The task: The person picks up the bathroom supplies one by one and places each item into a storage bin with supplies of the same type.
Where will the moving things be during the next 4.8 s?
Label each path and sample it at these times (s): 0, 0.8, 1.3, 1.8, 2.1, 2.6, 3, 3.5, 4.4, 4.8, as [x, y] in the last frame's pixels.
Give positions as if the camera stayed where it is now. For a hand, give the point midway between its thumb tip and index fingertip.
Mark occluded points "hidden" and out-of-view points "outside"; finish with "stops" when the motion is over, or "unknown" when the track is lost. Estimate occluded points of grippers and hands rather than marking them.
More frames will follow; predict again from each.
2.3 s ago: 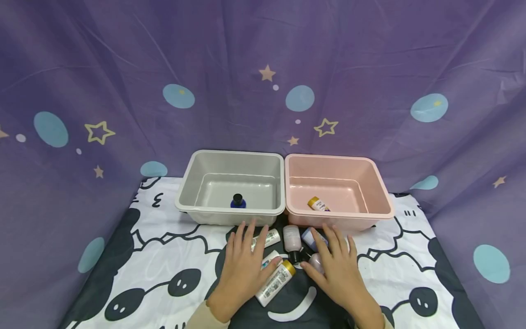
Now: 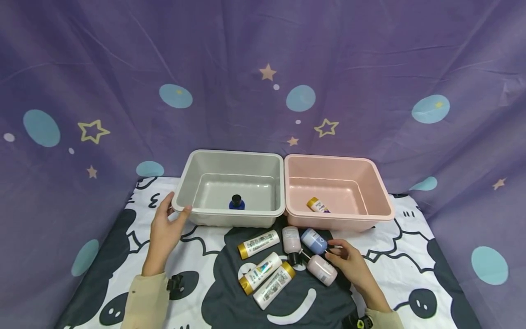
light blue bottle with black cap: [316, 242] [321, 243] [315, 211] [279, 162] [255, 153] [249, 164] [239, 199] stops
right hand: [320, 248] [333, 243] [330, 210] [293, 156] [265, 146] [252, 152] [257, 150] [295, 177] [323, 249] [325, 257]

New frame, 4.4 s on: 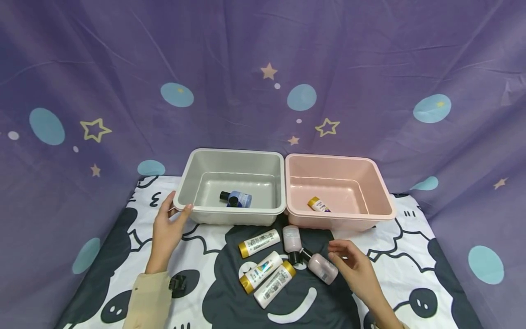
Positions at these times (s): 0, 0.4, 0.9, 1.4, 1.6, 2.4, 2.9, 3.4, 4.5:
pale pink bottle with black cap: [321, 267] [321, 267] [319, 266] [320, 266] [320, 265] [317, 244] [298, 212] [269, 173] [254, 162]
right hand: [323, 248] [324, 256] [322, 265] [320, 266] [320, 265] [322, 242] [303, 209] [275, 171] [252, 154]

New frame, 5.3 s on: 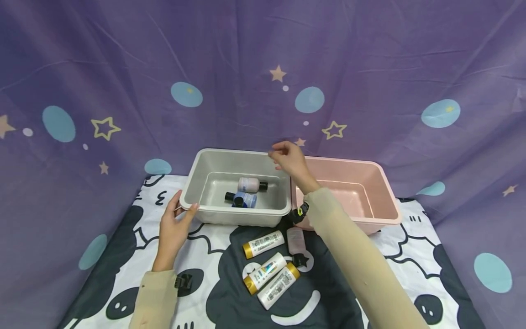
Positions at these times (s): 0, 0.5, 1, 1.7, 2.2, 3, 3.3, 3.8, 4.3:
pale pink bottle with black cap: [297, 244] [297, 244] [297, 244] [297, 244] [297, 244] [297, 241] [297, 242] [298, 245] [300, 230]
right hand: [265, 151] [284, 170] [301, 209] [306, 239] [299, 241] [293, 239] [293, 240] [296, 241] [299, 227]

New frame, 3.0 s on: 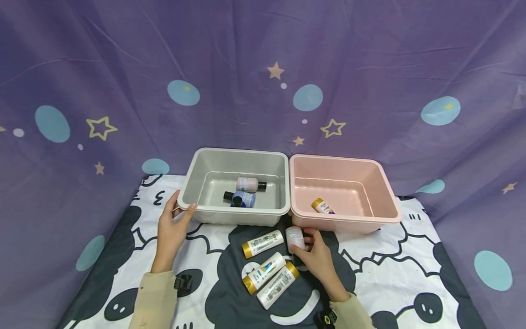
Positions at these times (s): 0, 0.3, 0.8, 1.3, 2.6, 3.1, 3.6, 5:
pale pink bottle with black cap: [296, 241] [296, 242] [298, 244] [299, 230] [258, 157] [255, 175] [271, 203] [271, 203]
left hand: [180, 197] [180, 196] [180, 197] [180, 197] [180, 197] [180, 197] [180, 197] [208, 226]
right hand: [292, 239] [292, 240] [295, 241] [298, 227] [254, 154] [255, 159] [257, 156] [325, 190]

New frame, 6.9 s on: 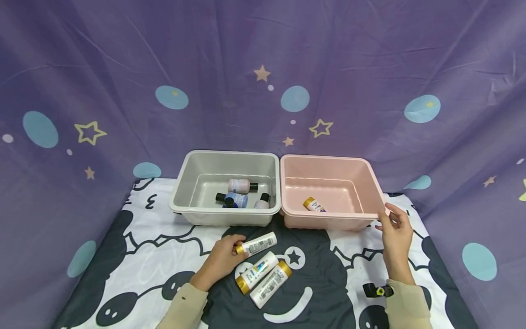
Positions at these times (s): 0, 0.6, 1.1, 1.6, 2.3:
white shampoo bottle with gold cap: [256, 245] [260, 240] [278, 220] [314, 174] [328, 167]
left hand: [241, 246] [242, 236] [256, 215] [295, 166] [317, 159]

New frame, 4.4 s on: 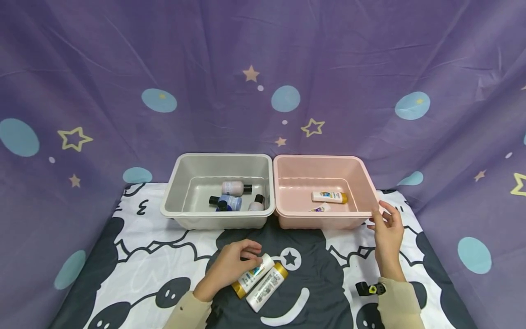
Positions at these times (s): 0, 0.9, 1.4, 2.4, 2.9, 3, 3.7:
white shampoo bottle with gold cap: [253, 275] [255, 275] [258, 274] [259, 266] [275, 238] [279, 227] [316, 169]
left hand: [256, 253] [253, 269] [255, 271] [258, 256] [273, 228] [277, 219] [314, 163]

